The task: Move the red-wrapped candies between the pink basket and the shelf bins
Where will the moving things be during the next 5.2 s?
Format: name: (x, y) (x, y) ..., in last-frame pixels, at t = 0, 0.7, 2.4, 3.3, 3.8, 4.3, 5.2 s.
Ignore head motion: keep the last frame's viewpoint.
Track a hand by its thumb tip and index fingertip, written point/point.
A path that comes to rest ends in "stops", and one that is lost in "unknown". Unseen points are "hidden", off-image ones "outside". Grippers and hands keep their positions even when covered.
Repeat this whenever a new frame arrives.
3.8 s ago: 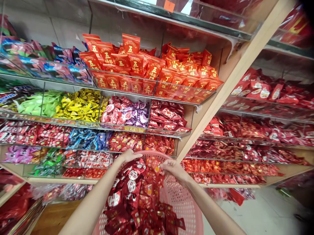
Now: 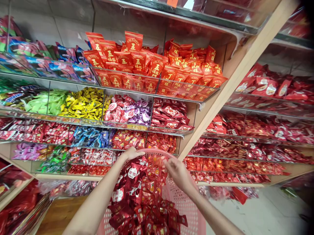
handful of red-wrapped candies: (159, 163) (148, 190) hidden hidden hidden hidden hidden
handful of red-wrapped candies: hidden hidden hidden (170, 142) (172, 147) (152, 201) hidden
right hand: (165, 161)/(168, 170) (151, 185)/(155, 194) (160, 177)/(157, 194) (172, 139)/(174, 140) (174, 144)/(174, 145) (157, 198)/(160, 202) (147, 189)/(148, 181)

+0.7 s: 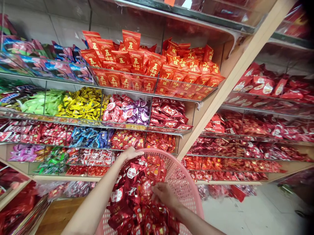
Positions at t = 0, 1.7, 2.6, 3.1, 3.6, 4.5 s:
handful of red-wrapped candies: hidden hidden (169, 141) (171, 146) (151, 201) hidden
right hand: (151, 185)/(154, 194) (159, 176)/(156, 194) (171, 139)/(173, 140) (173, 144)/(173, 145) (156, 197)/(159, 201) (147, 189)/(148, 181)

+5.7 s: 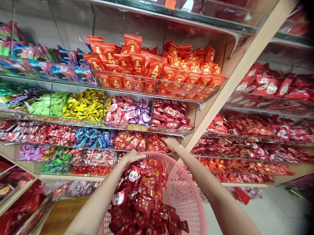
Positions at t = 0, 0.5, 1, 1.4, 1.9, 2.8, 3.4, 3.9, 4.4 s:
handful of red-wrapped candies: hidden hidden hidden hidden hidden (154, 146) (153, 161) hidden hidden
right hand: (167, 144)/(161, 140) (165, 145)/(160, 138) (148, 195)/(146, 182) (144, 203)/(144, 193) (156, 149)/(155, 147) (155, 147)/(156, 147) (155, 158)/(160, 161) (153, 158)/(156, 156) (155, 156)/(156, 153)

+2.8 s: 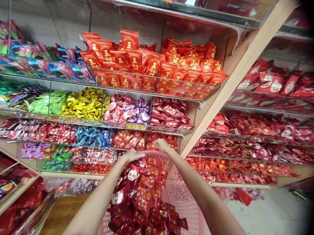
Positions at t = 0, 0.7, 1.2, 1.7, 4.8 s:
handful of red-wrapped candies: (153, 145) (152, 161) hidden hidden hidden
right hand: (155, 147)/(155, 147) (154, 158)/(158, 161) (152, 158)/(155, 155) (153, 156)/(155, 153) (169, 147)/(166, 147)

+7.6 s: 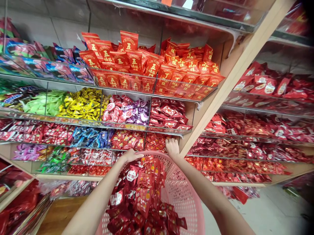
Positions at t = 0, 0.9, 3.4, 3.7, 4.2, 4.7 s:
handful of red-wrapped candies: (168, 142) (154, 177) hidden hidden hidden hidden
handful of red-wrapped candies: hidden hidden (168, 149) (168, 149) (160, 173) (144, 216)
right hand: (167, 145)/(167, 142) (158, 174)/(158, 179) (167, 148)/(172, 149) (168, 145)/(169, 149) (165, 170)/(169, 175) (148, 207)/(154, 209)

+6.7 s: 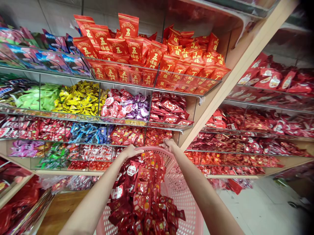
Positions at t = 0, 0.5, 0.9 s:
handful of red-wrapped candies: (161, 142) (166, 154) (145, 201)
right hand: (163, 137)/(162, 139) (170, 153)/(174, 158) (151, 196)/(155, 198)

